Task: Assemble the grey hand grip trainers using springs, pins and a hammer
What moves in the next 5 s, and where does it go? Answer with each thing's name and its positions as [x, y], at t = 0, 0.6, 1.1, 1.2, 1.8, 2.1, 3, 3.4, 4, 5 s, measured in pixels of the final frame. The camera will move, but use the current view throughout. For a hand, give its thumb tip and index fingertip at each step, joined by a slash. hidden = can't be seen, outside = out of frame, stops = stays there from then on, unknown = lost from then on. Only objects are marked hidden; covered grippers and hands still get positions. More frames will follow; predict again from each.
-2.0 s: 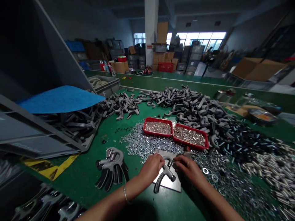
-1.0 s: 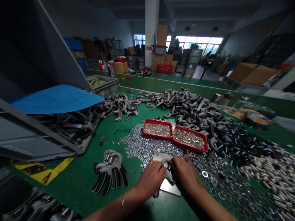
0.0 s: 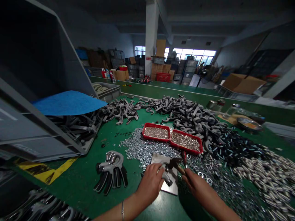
wooden-handled claw hammer: [182, 171] [201, 187] [202, 188] stops
red-handled screwdriver: [184, 157] [184, 157] [185, 156] [185, 155] [173, 152] [170, 154] [173, 155] [167, 156] hidden [180, 155]
left hand: [162, 179]/[165, 169] [164, 168]/[161, 156] [160, 177]/[160, 166] [160, 176]/[161, 167] [159, 173]/[159, 165] stops
right hand: [183, 177]/[181, 178] [201, 179]/[200, 187] [183, 156]/[186, 160] [183, 156]/[186, 159] [171, 155]/[171, 158] [168, 159]/[169, 161] [170, 157]/[170, 160] [164, 159]/[164, 160] [170, 136]/[171, 139] [169, 156]/[170, 160]

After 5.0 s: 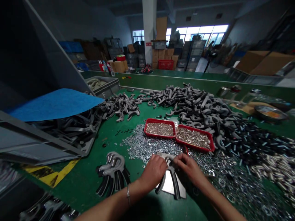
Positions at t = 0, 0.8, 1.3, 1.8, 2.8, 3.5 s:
wooden-handled claw hammer: [215, 196] [215, 196] [205, 187] [195, 178] [192, 181] [195, 183]
left hand: [168, 168]/[166, 168] [155, 149]/[159, 149] [157, 130]/[156, 126] [152, 126]/[153, 126] [166, 156]/[167, 159] [167, 156]/[168, 160]
right hand: [174, 158]/[175, 162] [171, 173]/[167, 172] unknown

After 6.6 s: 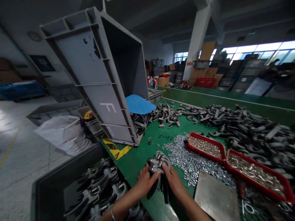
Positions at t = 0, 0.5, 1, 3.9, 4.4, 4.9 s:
stack of grey hand grip trainers: [158, 170] [160, 177] [167, 183] hidden hidden hidden
large grey plastic crate with blue liner: [111, 83] [111, 83] [111, 83] [111, 83] [111, 83] [114, 89]
right hand: [164, 164]/[161, 162] [173, 171]/[168, 159] [175, 156]/[170, 166] unknown

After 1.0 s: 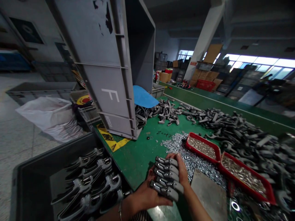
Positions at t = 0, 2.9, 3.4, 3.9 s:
large grey plastic crate with blue liner: [118, 64] [118, 64] [118, 64] [120, 75]
left hand: [172, 206]/[173, 183] [164, 145]/[167, 137] [177, 112]/[178, 98] [133, 111]/[120, 97]

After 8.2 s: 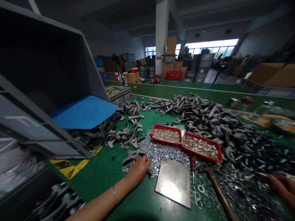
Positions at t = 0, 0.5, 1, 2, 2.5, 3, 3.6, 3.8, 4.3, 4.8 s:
grey plastic grip handle: [148, 167] [150, 162] [151, 160] [162, 187] [162, 190] [167, 180] [171, 192] [164, 187] [163, 186] [165, 185]
silver coil spring: hidden [185, 163] [175, 167] [173, 192] [179, 189] [183, 182] [177, 180] [186, 182] [183, 186] [179, 186]
black adjustment screw: hidden hidden hidden [171, 198] [172, 197] [175, 184] [175, 188] [174, 189] [174, 193] [172, 189]
left hand: [144, 166]/[148, 165] [146, 161]/[149, 161] [148, 157]/[151, 158] [170, 192]/[170, 190] [165, 197]/[168, 190] [167, 186]/[168, 174] [178, 197]/[174, 191] [170, 192]/[167, 183] [166, 192]/[165, 178] [166, 192]/[165, 179]

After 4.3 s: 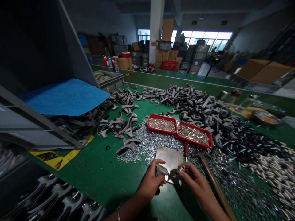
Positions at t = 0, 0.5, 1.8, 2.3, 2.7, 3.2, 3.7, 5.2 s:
grey plastic grip handle: [161, 171] [163, 169] [174, 171] [160, 149] [162, 165] [170, 168] [175, 171] hidden
silver coil spring: [181, 169] [178, 169] [171, 163] [155, 141] [159, 155] [166, 159] [171, 159] hidden
black adjustment screw: [172, 176] [171, 172] hidden hidden hidden hidden [178, 172] hidden
left hand: [165, 176]/[163, 164] [165, 176]/[163, 164] [177, 165]/[179, 168] [161, 143]/[163, 145] [164, 158]/[166, 162] [169, 163]/[169, 158] [177, 163]/[177, 165] unknown
right hand: [180, 171]/[179, 170] [176, 171]/[178, 169] [197, 172]/[192, 168] [190, 166]/[186, 165] [180, 161]/[179, 164] [176, 166]/[173, 169] [179, 180]/[175, 170] [243, 143]/[246, 141]

